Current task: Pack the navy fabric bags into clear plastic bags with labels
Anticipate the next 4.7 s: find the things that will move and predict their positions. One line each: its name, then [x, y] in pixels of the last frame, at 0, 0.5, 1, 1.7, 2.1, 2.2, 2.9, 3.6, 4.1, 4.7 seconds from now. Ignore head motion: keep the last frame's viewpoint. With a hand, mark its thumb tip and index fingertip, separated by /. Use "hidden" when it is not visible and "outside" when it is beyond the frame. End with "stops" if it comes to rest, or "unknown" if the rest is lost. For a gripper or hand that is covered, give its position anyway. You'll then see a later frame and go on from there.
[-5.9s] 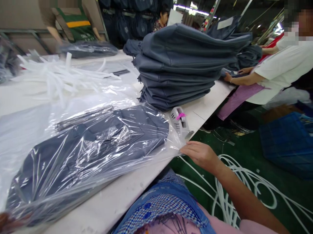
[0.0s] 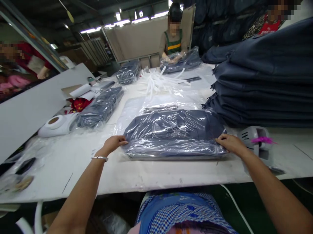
navy fabric bag in clear plastic: [174, 135] [171, 134] [164, 135] [158, 134] [156, 135] [155, 134] [157, 131] [155, 134] stops
left hand: [128, 142]/[125, 142] [122, 137]/[122, 136] [183, 152]/[186, 146] [183, 151]/[183, 144] stops
right hand: [216, 140]/[219, 144] [216, 140]/[218, 143] [215, 140]/[217, 143] [233, 143]/[234, 137] [275, 142]/[276, 139] [273, 154]/[271, 156] [302, 174]/[287, 171] [263, 170]/[259, 171] [215, 139]/[219, 138] [215, 134]/[218, 133]

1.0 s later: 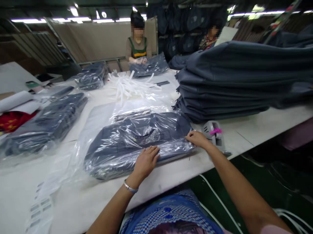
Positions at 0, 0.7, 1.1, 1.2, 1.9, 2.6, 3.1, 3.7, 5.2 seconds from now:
navy fabric bag in clear plastic: [139, 143] [132, 143] [130, 144] [129, 144] [131, 141] [128, 145] stops
right hand: [186, 138]/[189, 140] [199, 138]/[199, 133] [225, 133]/[225, 130] [225, 141]/[225, 143] [242, 154]/[234, 153] [220, 158]/[218, 159] [185, 138]/[189, 136] [185, 133]/[188, 131] [187, 134]/[189, 133]

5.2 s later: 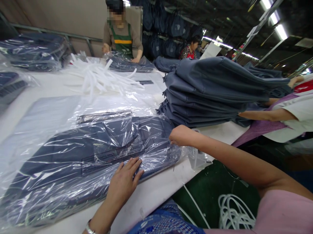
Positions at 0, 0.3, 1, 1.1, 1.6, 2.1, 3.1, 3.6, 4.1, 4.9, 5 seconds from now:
navy fabric bag in clear plastic: [95, 161] [96, 163] [130, 150] [131, 150] [132, 151] [127, 150] hidden hidden [115, 152] [116, 156] [116, 156]
left hand: [142, 171]/[142, 160] [142, 171]/[142, 160] [140, 167]/[141, 157] [134, 168]/[137, 158] [33, 200]/[34, 199] [48, 187]/[45, 190] unknown
right hand: [172, 143]/[174, 142] [169, 144]/[171, 139] [151, 159]/[147, 146] [151, 158]/[148, 145] [152, 159]/[148, 145] [157, 150]/[150, 143] [220, 162]/[216, 160] [211, 172]/[209, 171] [188, 185]/[183, 184] [83, 179]/[92, 172] [84, 178]/[92, 171]

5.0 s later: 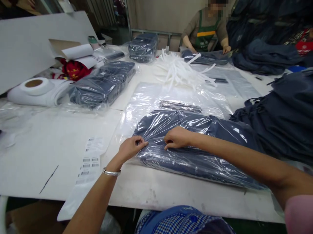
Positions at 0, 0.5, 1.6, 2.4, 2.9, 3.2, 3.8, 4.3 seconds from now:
navy fabric bag in clear plastic: [191, 144] [191, 145] [193, 145] [177, 132] [189, 140] [188, 148] [191, 143] [191, 143]
strip of barcode labels: [87, 170] [87, 170] [87, 170] [87, 170] [87, 170] [87, 170] [87, 170] [91, 175]
left hand: [148, 142]/[143, 146] [147, 142]/[143, 145] [182, 164]/[196, 152] [187, 98]/[172, 96] [179, 164]/[178, 155] [207, 184]/[206, 185] [77, 175]/[80, 168] [88, 174]/[87, 169]
right hand: [166, 148]/[170, 145] [164, 144]/[170, 138] [203, 188]/[205, 174] [235, 132]/[220, 123] [205, 107]/[203, 106] [191, 117]/[192, 113] [118, 170]/[115, 164] [96, 169]/[97, 165]

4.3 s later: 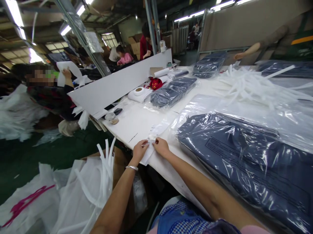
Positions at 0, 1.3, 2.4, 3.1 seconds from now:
strip of barcode labels: [150, 146] [151, 142] [149, 138] [149, 138]
small white barcode sticker: hidden [155, 139] [233, 159] [255, 147]
left hand: [148, 144]/[148, 141] [149, 143]/[148, 143] [224, 166]/[233, 161] [254, 145]/[253, 138]
right hand: [153, 144]/[153, 142] [155, 143]/[153, 143] [234, 163]/[230, 161] [261, 150]/[258, 148]

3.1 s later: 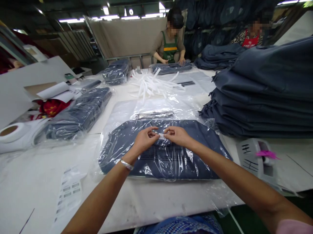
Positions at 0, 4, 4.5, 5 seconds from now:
navy fabric bag with white hang tag: [276, 60] [276, 60] [307, 61] outside
right hand: [165, 136]/[164, 135] outside unknown

